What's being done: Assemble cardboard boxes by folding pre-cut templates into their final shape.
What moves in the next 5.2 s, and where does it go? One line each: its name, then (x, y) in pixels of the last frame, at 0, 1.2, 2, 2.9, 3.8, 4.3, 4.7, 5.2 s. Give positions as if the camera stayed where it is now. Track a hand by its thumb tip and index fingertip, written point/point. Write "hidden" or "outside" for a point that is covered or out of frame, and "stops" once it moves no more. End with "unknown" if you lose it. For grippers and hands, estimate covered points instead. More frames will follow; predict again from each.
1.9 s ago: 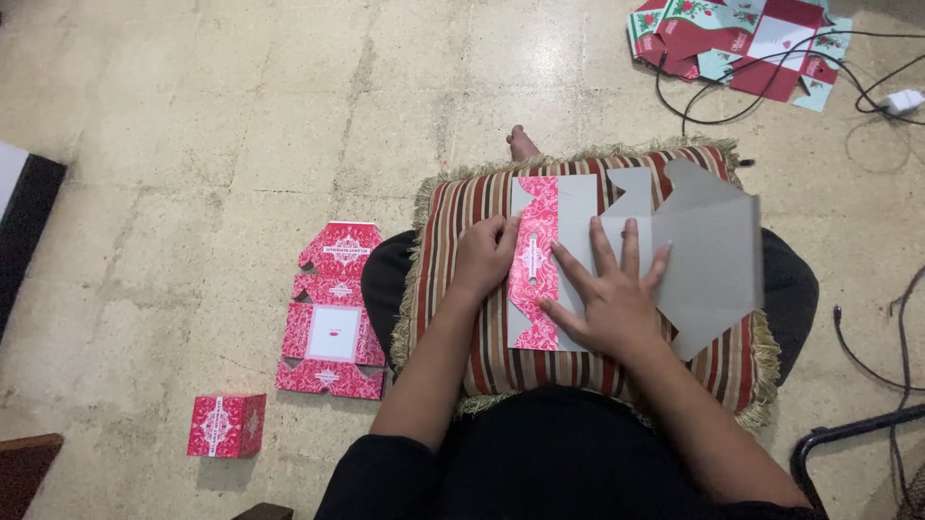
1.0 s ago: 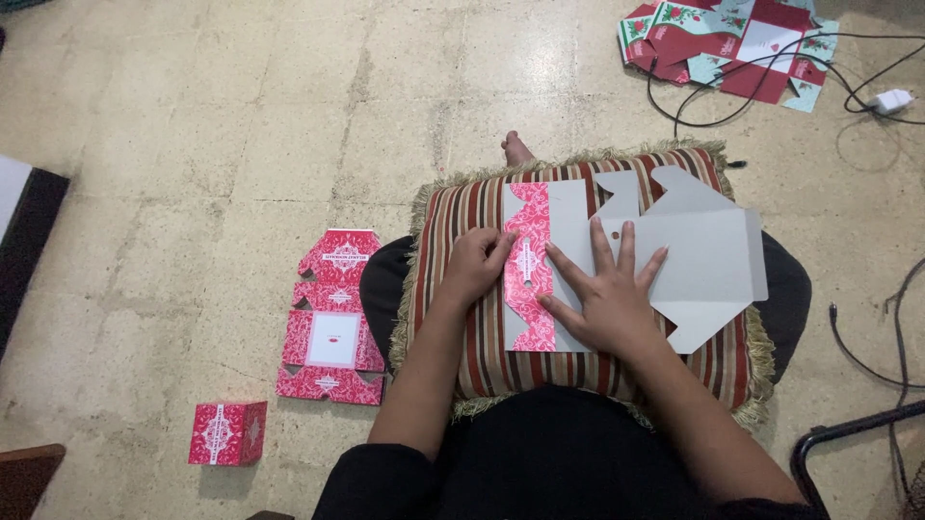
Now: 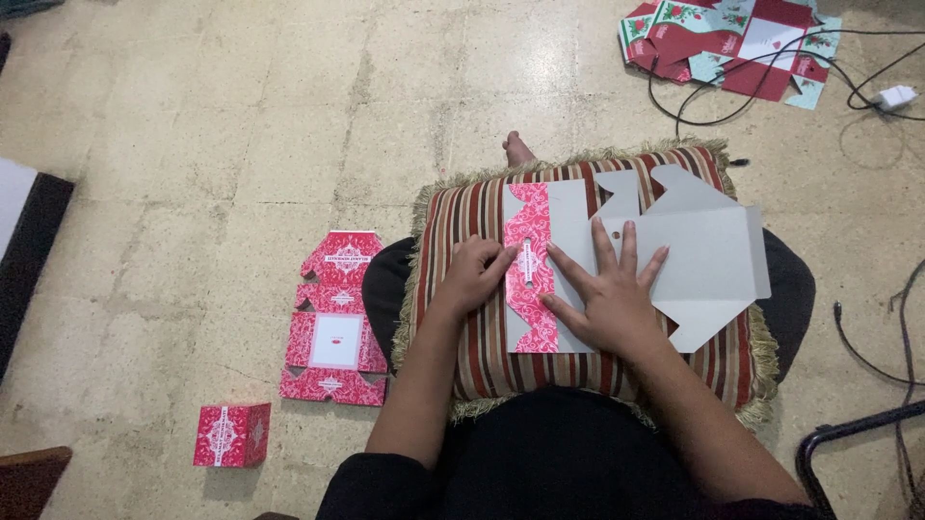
pink patterned cardboard box template with grey inside: (616, 264) (614, 265) (614, 265) (610, 265) (605, 265) (574, 238) (543, 241) (543, 237)
left hand: (514, 248)/(499, 275) (517, 270)/(502, 287) (518, 293)/(498, 304) (533, 265)/(488, 238) (514, 222)/(520, 218) (531, 233)/(509, 255) (518, 298)/(503, 259) (529, 320)/(528, 310)
right hand: (543, 299)/(548, 246) (542, 297)/(548, 246) (541, 294)/(550, 244) (549, 289)/(557, 245) (540, 301)/(556, 247) (578, 284)/(582, 240) (674, 267)/(631, 258) (616, 294)/(634, 271)

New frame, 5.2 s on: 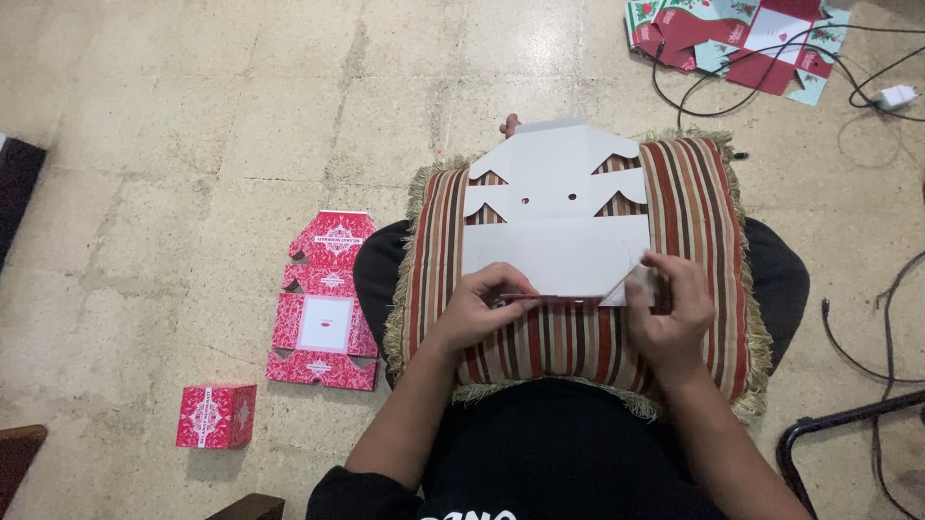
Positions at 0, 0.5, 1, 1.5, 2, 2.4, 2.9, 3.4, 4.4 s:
pink patterned cardboard box template with grey inside: (555, 221) (557, 224) (585, 244) (575, 244) (574, 246) (570, 238) (570, 238) (567, 234) (568, 226)
left hand: (537, 306)/(537, 295) (548, 318)/(550, 304) (554, 304)/(552, 290) (574, 381)/(556, 293) (566, 387)/(565, 295) (561, 371)/(548, 292) (552, 360)/(544, 294) (554, 356)/(537, 288) (558, 373)/(541, 295)
right hand: (627, 281)/(646, 258) (587, 314)/(587, 293) (596, 306)/(594, 296) (584, 353)/(584, 304) (556, 374)/(561, 295) (568, 360)/(568, 291) (581, 354)/(599, 285) (579, 349)/(588, 287) (582, 361)/(600, 296)

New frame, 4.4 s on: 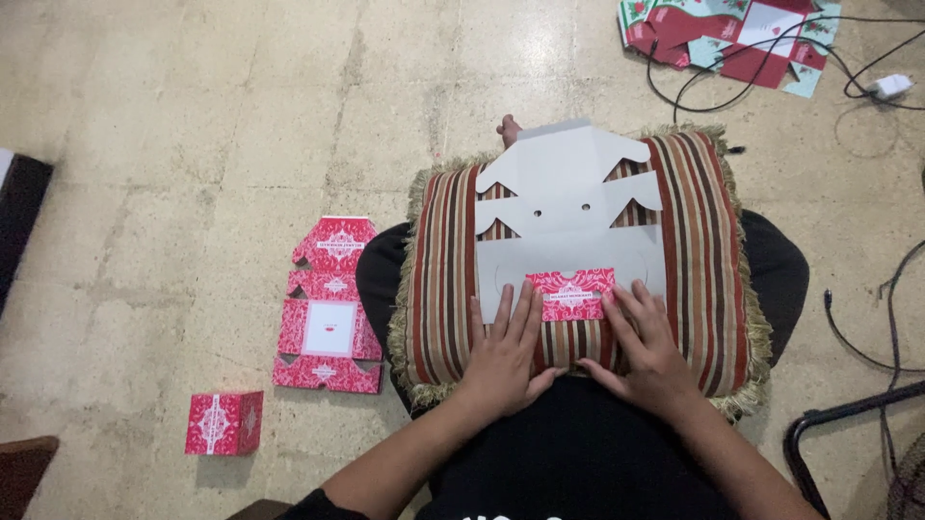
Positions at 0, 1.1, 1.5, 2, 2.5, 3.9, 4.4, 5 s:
pink patterned cardboard box template with grey inside: (567, 228) (563, 226) (559, 226) (555, 224) (547, 226) (552, 241) (555, 235) (561, 246)
left hand: (559, 374)/(541, 297) (556, 368)/(527, 291) (547, 358)/(504, 284) (505, 289)/(497, 273) (539, 319)/(546, 291) (509, 338)/(510, 323) (507, 333)/(477, 277) (489, 297)/(479, 292)
right hand: (583, 362)/(600, 297) (585, 367)/(613, 296) (582, 370)/(609, 295) (585, 349)/(619, 289) (600, 340)/(631, 304) (648, 334)/(641, 322) (645, 303)/(659, 285) (666, 294)/(666, 277)

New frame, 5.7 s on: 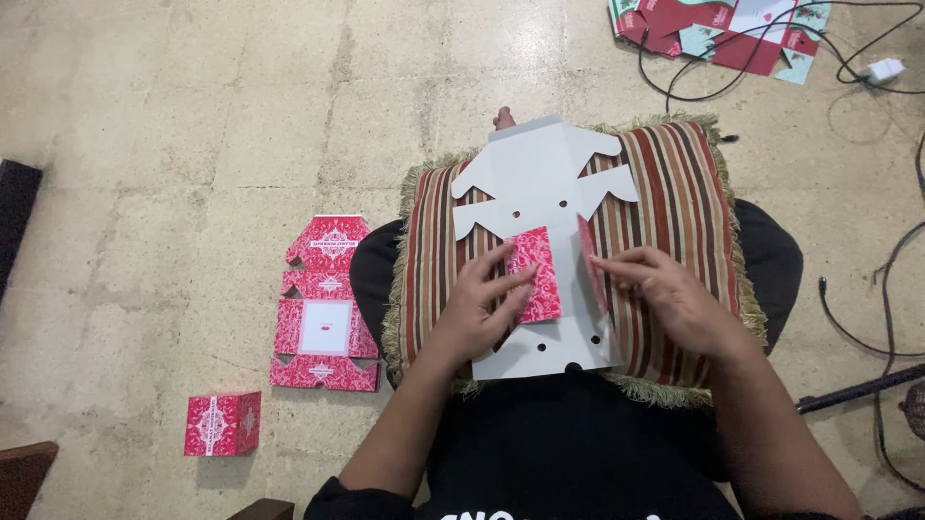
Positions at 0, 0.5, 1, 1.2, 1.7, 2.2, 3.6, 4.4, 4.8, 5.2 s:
left hand: (525, 293)/(538, 270) (535, 297)/(536, 278) (542, 305)/(551, 252) (541, 305)/(551, 251) (536, 295)/(527, 253) (532, 292)/(525, 255) (520, 285)/(517, 264) (524, 297)/(517, 288) (525, 300)/(516, 295) (526, 311)/(519, 309)
right hand: (648, 276)/(598, 264) (577, 308)/(568, 279) (594, 280)/(582, 256) (580, 280)/(574, 261) (581, 280)/(573, 261) (585, 276)/(571, 251) (582, 283)/(581, 271) (583, 294)/(584, 282) (585, 294)/(587, 288) (592, 308)/(595, 307)

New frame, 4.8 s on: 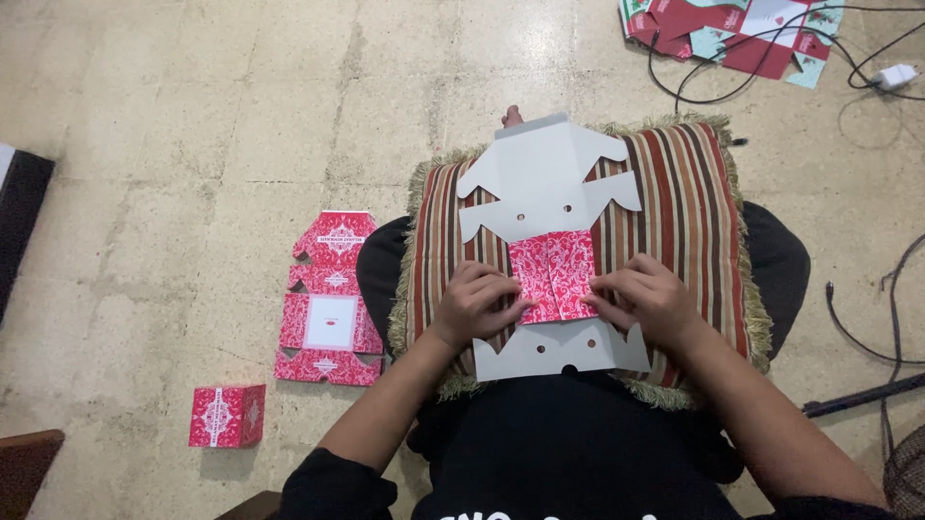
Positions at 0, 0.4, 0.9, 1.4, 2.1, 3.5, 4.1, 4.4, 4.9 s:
pink patterned cardboard box template with grey inside: (551, 241) (549, 246) (550, 253) (542, 252) (541, 257) (566, 260) (556, 204) (562, 204) (570, 201)
left hand: (529, 297)/(520, 291) (530, 308)/(522, 306) (529, 322)/(522, 318) (534, 325)/(546, 286) (489, 299)/(525, 269) (509, 297)/(501, 281) (507, 244)/(479, 208) (518, 240)/(462, 194) (522, 247)/(519, 197)
right hand: (589, 292)/(591, 286) (596, 306)/(599, 305) (597, 321)/(600, 311) (610, 320)/(590, 306) (613, 324)/(571, 291) (618, 239)/(602, 231) (671, 243)/(655, 255) (684, 251)/(685, 254) (625, 135)/(634, 96)

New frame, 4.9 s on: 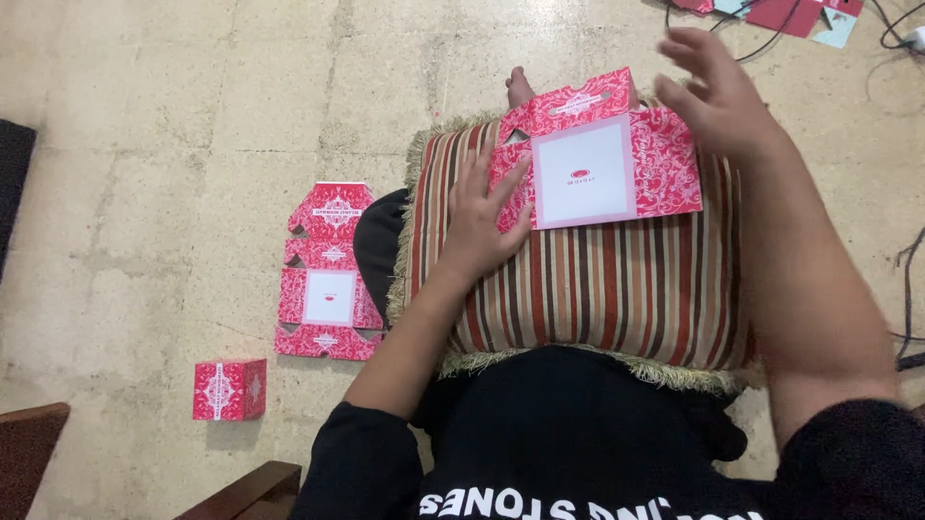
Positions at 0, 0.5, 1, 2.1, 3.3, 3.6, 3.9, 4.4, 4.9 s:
pink patterned cardboard box template with grey inside: (585, 159) (587, 166) (594, 165) (596, 164) (606, 163) (589, 156) (582, 159) (582, 158) (573, 157)
left hand: (532, 211)/(530, 155) (544, 224)/(536, 174) (560, 236)/(582, 197) (561, 234)/(570, 226) (551, 230)/(561, 228) (547, 222)/(553, 218) (547, 226)/(555, 223) (541, 218)/(550, 213) (550, 222)/(554, 219)
right hand: (654, 80)/(665, 35) (620, 103)/(642, 48) (575, 235)/(578, 180) (604, 224)/(601, 216) (588, 230)/(586, 230) (605, 221)/(600, 218) (612, 216)/(608, 215) (610, 217)/(607, 216) (579, 216)/(576, 221)

